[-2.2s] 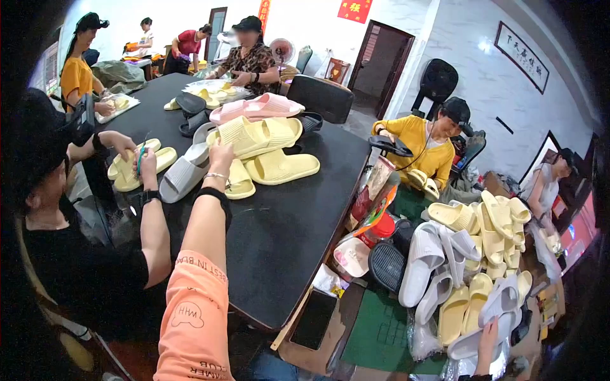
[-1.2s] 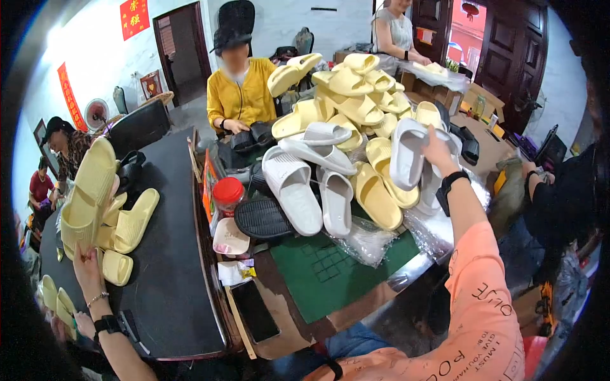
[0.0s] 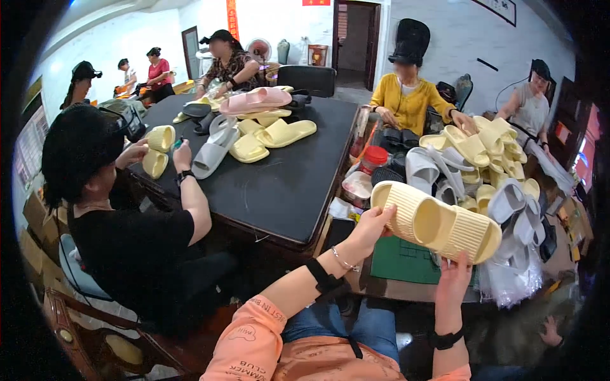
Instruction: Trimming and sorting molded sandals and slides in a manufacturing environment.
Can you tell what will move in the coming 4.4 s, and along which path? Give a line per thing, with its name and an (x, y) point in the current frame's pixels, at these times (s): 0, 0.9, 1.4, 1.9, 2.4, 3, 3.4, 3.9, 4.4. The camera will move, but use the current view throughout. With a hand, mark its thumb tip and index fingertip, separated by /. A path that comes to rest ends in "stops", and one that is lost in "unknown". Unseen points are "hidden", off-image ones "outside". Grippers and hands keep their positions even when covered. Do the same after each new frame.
pale yellow ribbed slide: (412, 212) (384, 231) (394, 259) (387, 252) stops
pale yellow ribbed slide: (461, 233) (462, 264) (422, 271) (421, 257) (418, 261) stops
thin clear plastic tie: hidden hidden hidden hidden hidden hidden hidden (412, 265) (393, 260)
left hand: (393, 204)/(398, 212) (362, 185)/(367, 192) (391, 246)/(394, 238) (408, 256)/(400, 248) (408, 254)/(399, 246) (407, 260)/(399, 250) (408, 262)/(399, 252) (408, 260)/(401, 260) (394, 231)/(393, 231)
right hand: (467, 253)/(467, 243) (499, 253)/(492, 245) (434, 244)/(441, 237) (411, 261)/(412, 253) (454, 264)/(456, 264) (481, 285)/(476, 287) (518, 291)/(509, 301) (422, 272)/(421, 272) (399, 283)/(393, 287)

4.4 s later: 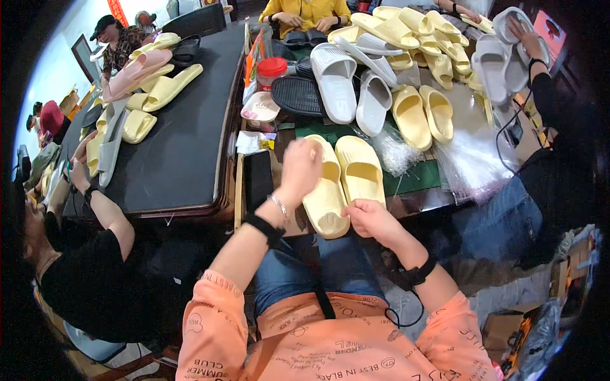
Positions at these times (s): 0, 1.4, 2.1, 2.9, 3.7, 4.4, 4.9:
thin clear plastic tie: (331, 186) (333, 160) (340, 179) (358, 193) (353, 158) (336, 133) (351, 143)
left hand: (320, 149)/(319, 149) (315, 142)/(318, 141) (335, 137)/(334, 137) (343, 145)/(341, 148) (354, 147)/(349, 147) (325, 117)/(333, 122) (346, 141)/(348, 144)
right hand: (348, 211)/(343, 217) (358, 189)/(356, 187) (354, 219)/(349, 217) (372, 216)/(376, 219) (353, 183)/(355, 178) (341, 134)/(340, 131) (355, 141)/(352, 142)

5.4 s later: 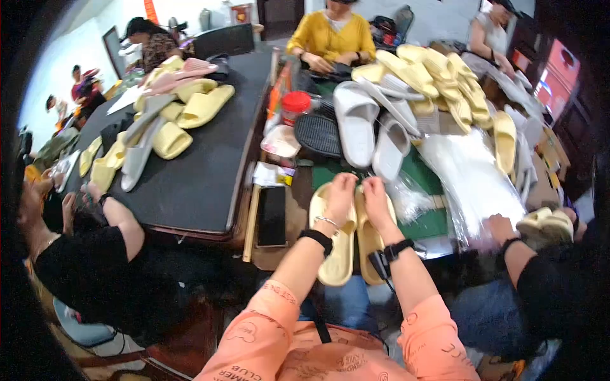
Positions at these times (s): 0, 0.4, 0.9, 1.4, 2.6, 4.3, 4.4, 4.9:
pale yellow ribbed slide: (335, 236) (335, 236) (335, 236) (335, 236) (335, 236) (338, 237) (344, 238) (433, 119)
pale yellow ribbed slide: (374, 235) (374, 235) (374, 235) (374, 235) (374, 235) (378, 230) (382, 218) (458, 144)
left hand: (352, 179)/(354, 179) (359, 180)/(362, 180) (357, 180)/(358, 182) (359, 182)/(359, 182) (359, 184)/(360, 186) (344, 162)/(346, 158) (299, 131)/(303, 126) (191, 138)/(180, 143)
right hand: (366, 183)/(366, 184) (368, 186)/(367, 187) (366, 184)/(365, 186) (365, 185)/(363, 187) (362, 188)/(362, 191) (352, 246)/(353, 230) (362, 239)/(362, 228) (440, 144)/(454, 125)

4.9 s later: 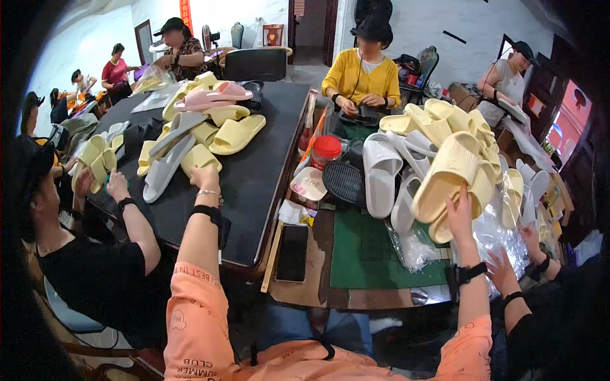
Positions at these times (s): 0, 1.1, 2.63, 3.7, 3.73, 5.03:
pale yellow ribbed slide: (446, 177) (442, 212) (458, 219) stops
pale yellow ribbed slide: (465, 202) (461, 226) (490, 244) stops
light grey ribbed slide: (167, 170) (154, 178) (174, 140) (341, 260) (341, 261) (344, 250)
light grey ribbed slide: (176, 133) (165, 135) (201, 141) (382, 269) (382, 267) (377, 260)
left hand: (211, 162)/(199, 164) (152, 149)/(153, 147) (148, 173)/(151, 172) (338, 296)/(338, 296) (339, 297)/(341, 302) (360, 281)/(363, 258)
right hand: (449, 200)/(463, 183) (431, 240)/(439, 223) (382, 272)/(390, 247) (393, 296)/(395, 287) (391, 295)/(394, 286) (401, 376)/(402, 375)

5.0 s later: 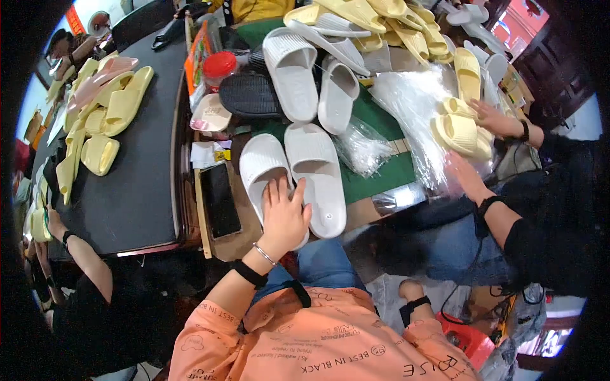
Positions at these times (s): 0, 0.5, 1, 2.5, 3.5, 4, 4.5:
light grey ribbed slide: (268, 181) (273, 200) stops
thin clear plastic tie: hidden (324, 209) (286, 193) (272, 170) (317, 179) (317, 185) (305, 170)
left hand: (308, 207)/(301, 180) (318, 220)/(321, 210) (278, 160)/(277, 157) (276, 143)/(272, 146) (309, 135)/(308, 139) (309, 140)/(308, 142) (302, 135)/(300, 140)
right hand: (400, 289)/(400, 288) (329, 211)/(333, 208) (296, 214)/(296, 223) (274, 177)/(270, 182) (333, 228)/(332, 222) (326, 235)/(324, 225) (318, 211)/(317, 208)

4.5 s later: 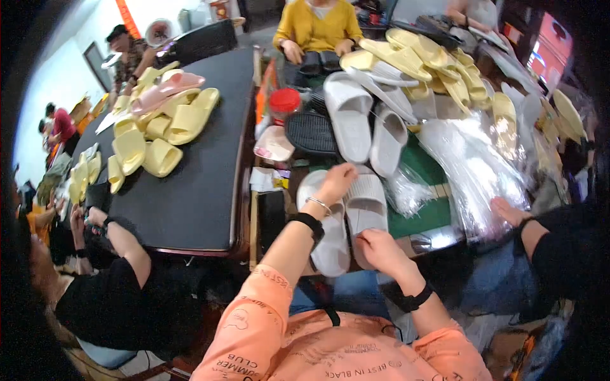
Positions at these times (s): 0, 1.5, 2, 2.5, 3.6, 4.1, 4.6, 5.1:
thin clear plastic tie: (356, 205) (347, 171) (345, 165) (344, 167) stops
left hand: (356, 173)/(355, 178) (344, 166)/(348, 168) (339, 164)/(346, 164) (339, 168)/(343, 165) stops
right hand: (364, 242)/(363, 239) (353, 173)/(353, 172) (355, 161)/(356, 162) (348, 168)/(348, 168) (346, 168)/(346, 170) stops

